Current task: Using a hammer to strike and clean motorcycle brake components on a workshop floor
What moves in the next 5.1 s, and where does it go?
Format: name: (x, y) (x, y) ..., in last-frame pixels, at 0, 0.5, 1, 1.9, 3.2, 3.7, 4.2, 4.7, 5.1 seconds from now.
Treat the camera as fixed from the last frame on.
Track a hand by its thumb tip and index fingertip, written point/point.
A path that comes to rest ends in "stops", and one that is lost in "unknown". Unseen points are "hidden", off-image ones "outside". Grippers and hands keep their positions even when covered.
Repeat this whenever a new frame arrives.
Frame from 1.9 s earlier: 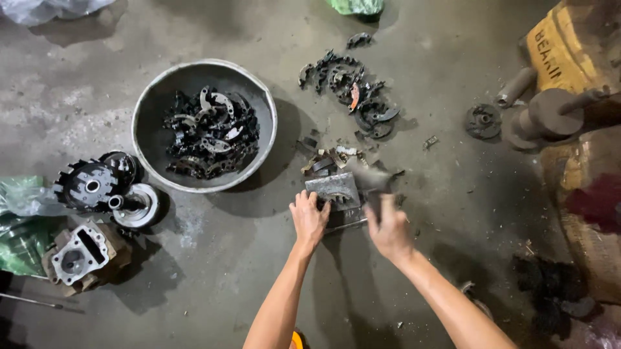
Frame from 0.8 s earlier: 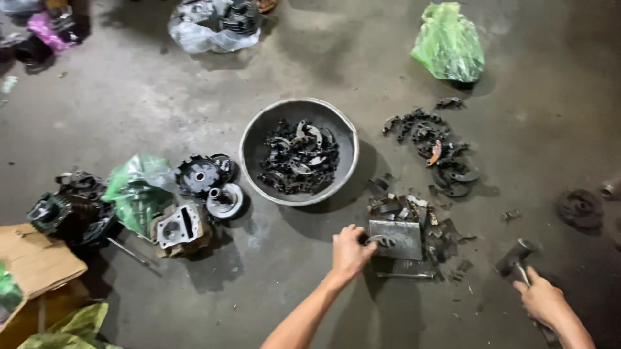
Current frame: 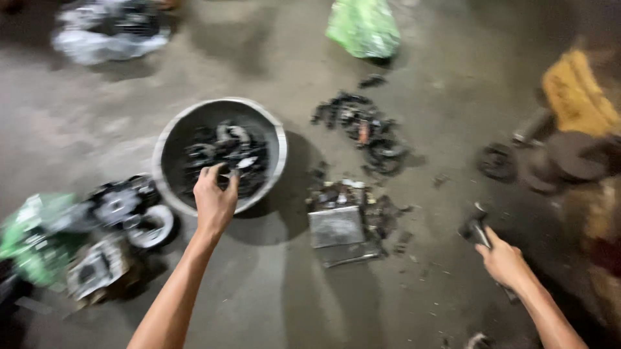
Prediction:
metal hammer: (478, 230) (477, 220) (474, 218) (396, 201) (371, 208) (375, 206) (379, 203) (362, 203) (357, 213)
curved dark brake shoe: (392, 152) (395, 126) (384, 133) (343, 219) (342, 220) (343, 220) (343, 222) (338, 220) (333, 220)
left hand: (235, 175)/(225, 165) (386, 159)/(386, 152) (365, 150)/(367, 143) (345, 226)/(334, 220) (342, 223)/(334, 220) (344, 224)/(335, 219) (344, 225)/(335, 220) stops
right hand: (482, 249)/(489, 231) (486, 239)/(488, 223) (482, 236)/(486, 221) (392, 233)/(403, 204) (374, 233)/(376, 201) (381, 235)/(383, 203) (376, 232)/(382, 201) (369, 235)/(370, 204) (366, 243)/(364, 212)

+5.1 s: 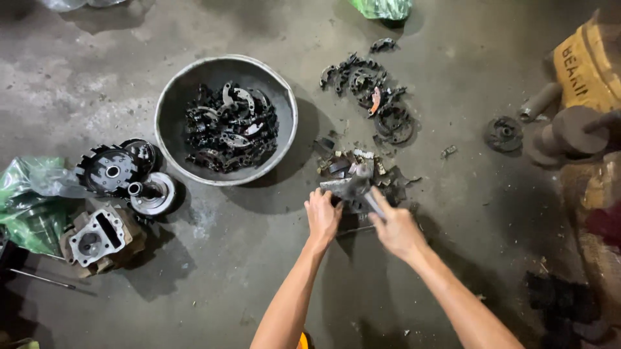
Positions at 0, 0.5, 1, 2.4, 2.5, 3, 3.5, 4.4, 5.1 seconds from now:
metal hammer: (364, 190) (359, 192) (411, 199) (399, 178) (416, 170) (449, 195) (454, 203) (456, 183) (457, 184)
curved dark brake shoe: (342, 197) (341, 201) (341, 188) (341, 199) (339, 200) (328, 192) (278, 151) hidden hidden
left hand: (344, 205)/(334, 203) (345, 208)/(335, 206) (345, 200)/(344, 199) (347, 210)/(340, 197) (345, 209)/(339, 197) (322, 202)/(325, 194) (267, 166)/(271, 175) (357, 139)/(361, 132) (358, 166)/(349, 161)
right hand: (373, 220)/(372, 189) (369, 219)/(365, 190) (412, 230)/(417, 214) (394, 205)/(403, 180) (400, 197)/(406, 192) (444, 219)/(458, 204) (450, 229)/(463, 212) (472, 199)/(468, 183) (467, 206)/(467, 189)

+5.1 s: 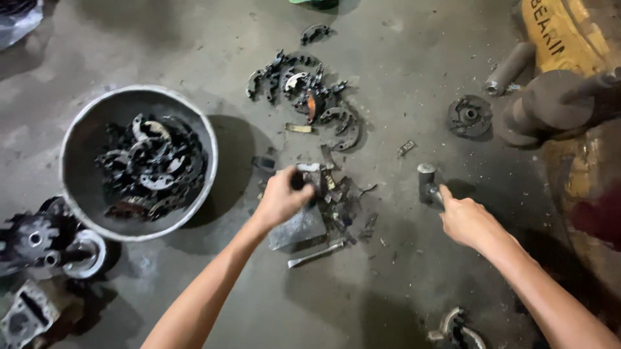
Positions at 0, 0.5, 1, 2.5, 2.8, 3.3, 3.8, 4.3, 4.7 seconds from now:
metal hammer: (433, 190) (438, 217) (355, 232) (326, 216) (340, 220) (329, 219) (311, 219) (331, 215) (343, 224)
curved dark brake shoe: (299, 180) (290, 229) (297, 226) (296, 241) (283, 248) (285, 242) (286, 239) (285, 244) (295, 239)
left hand: (313, 190)/(303, 184) (298, 237)/(294, 225) (317, 232)/(306, 231) (316, 238)/(308, 236) (309, 231)/(309, 233) (299, 235)/(293, 228) stops
right hand: (445, 216)/(446, 193) (420, 251)/(440, 227) (341, 256)/(346, 250) (334, 245)/(333, 215) (344, 255)/(348, 224) (334, 260)/(338, 222) (320, 255)/(317, 220) (337, 254)/(340, 215) (347, 260)/(348, 227)

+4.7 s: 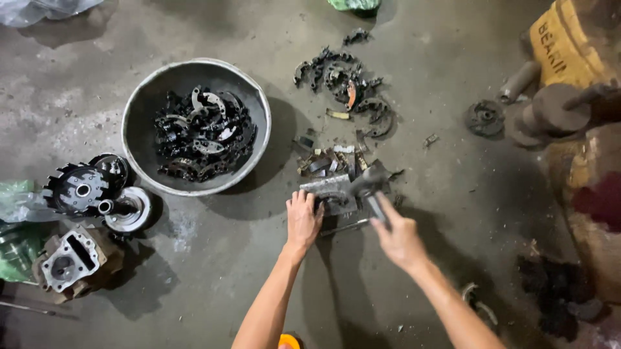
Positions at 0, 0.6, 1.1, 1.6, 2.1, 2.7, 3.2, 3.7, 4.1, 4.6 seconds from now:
metal hammer: (371, 191) (440, 184) (440, 178) (432, 176) (429, 173) (439, 176) (432, 177) (434, 178) (432, 180) (390, 197)
curved dark brake shoe: (332, 198) (333, 197) (342, 192) (370, 182) (353, 190) stops
steel chisel: (345, 227) (345, 227) (345, 227) (345, 227) (342, 220) (333, 170) (349, 176) (360, 179) (365, 182) (362, 187)
left hand: (324, 206)/(315, 204) (310, 221)/(305, 179) (322, 213)/(329, 190) (351, 194)/(356, 190) (348, 224)/(353, 215) (344, 178)/(337, 163) (357, 186)/(351, 177) (360, 190)/(360, 182) (359, 192)/(362, 188) (361, 196)/(364, 192)
right hand: (372, 223)/(375, 194) (438, 210)/(448, 194) (442, 204)/(448, 187) (438, 203)/(445, 187) (437, 199)/(442, 186) (440, 203)/(448, 192) (436, 204)/(445, 192) (437, 205)/(445, 193) (430, 209)/(437, 191) (393, 230)/(398, 200)

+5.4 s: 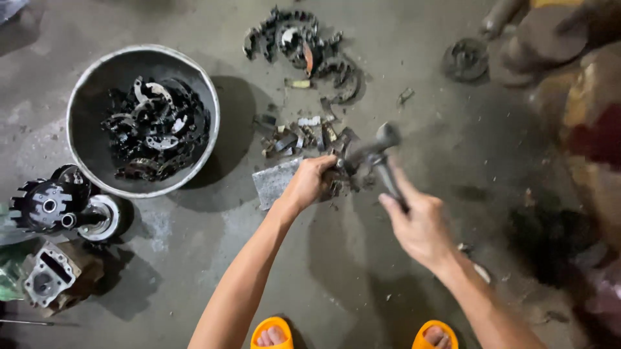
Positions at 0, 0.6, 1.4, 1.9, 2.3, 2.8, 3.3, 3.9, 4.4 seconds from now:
metal hammer: (377, 160) (369, 176) (364, 189) (369, 174) (352, 154) (355, 174) (355, 169) (364, 151) (383, 128)
steel chisel: (336, 165) (298, 156) (314, 156) (323, 156) (322, 158) (303, 164) (322, 166) (332, 154) (331, 152)
left hand: (330, 177)/(334, 173) (313, 165)/(311, 162) (321, 165)/(317, 163) (322, 167)/(327, 156) (320, 167)/(328, 161) (314, 170)/(311, 165) (324, 171)/(328, 164) (328, 163)/(338, 158) (320, 171)/(330, 154)
right hand: (385, 199)/(388, 162) (374, 213)/(378, 187) (371, 223)/(372, 198) (373, 220)/(380, 180) (363, 191)/(363, 157) (365, 213)/(367, 180) (365, 205)/(366, 172) (375, 188)/(374, 153) (386, 170)/(392, 134)

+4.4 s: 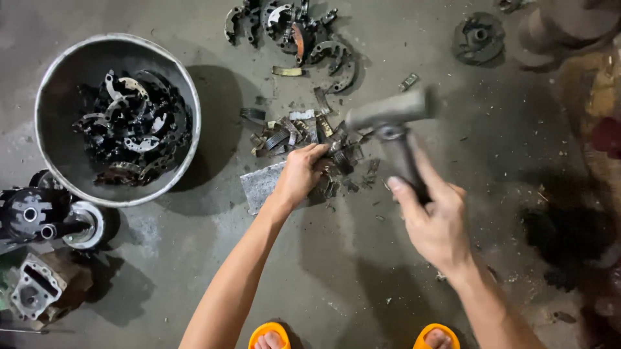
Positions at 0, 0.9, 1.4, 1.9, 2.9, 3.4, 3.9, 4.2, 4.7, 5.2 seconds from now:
metal hammer: (392, 129) (365, 167) (367, 177) (376, 180) (392, 185) (403, 199) (379, 182) (380, 189) (365, 193) (366, 191)
steel chisel: (332, 148) (273, 143) (274, 145) (317, 174) (331, 176) (328, 177) (299, 173) (311, 171) (297, 175) (319, 170)
left hand: (320, 169)/(331, 150) (296, 156)/(294, 151) (300, 153)/(297, 150) (317, 187)/(315, 184) (315, 195)/(332, 177) (319, 191)/(328, 175) (311, 178)/(308, 177) (321, 182)/(317, 180) (312, 180)/(310, 179) (321, 183)/(321, 178)
right hand: (394, 178)/(403, 137) (374, 209)/(376, 175) (375, 217)/(377, 189) (381, 228)/(390, 186) (389, 241)/(406, 194) (390, 242)/(416, 209) (382, 227)/(388, 193) (387, 229)/(390, 201) (370, 230)/(372, 202) (374, 230)/(377, 199)

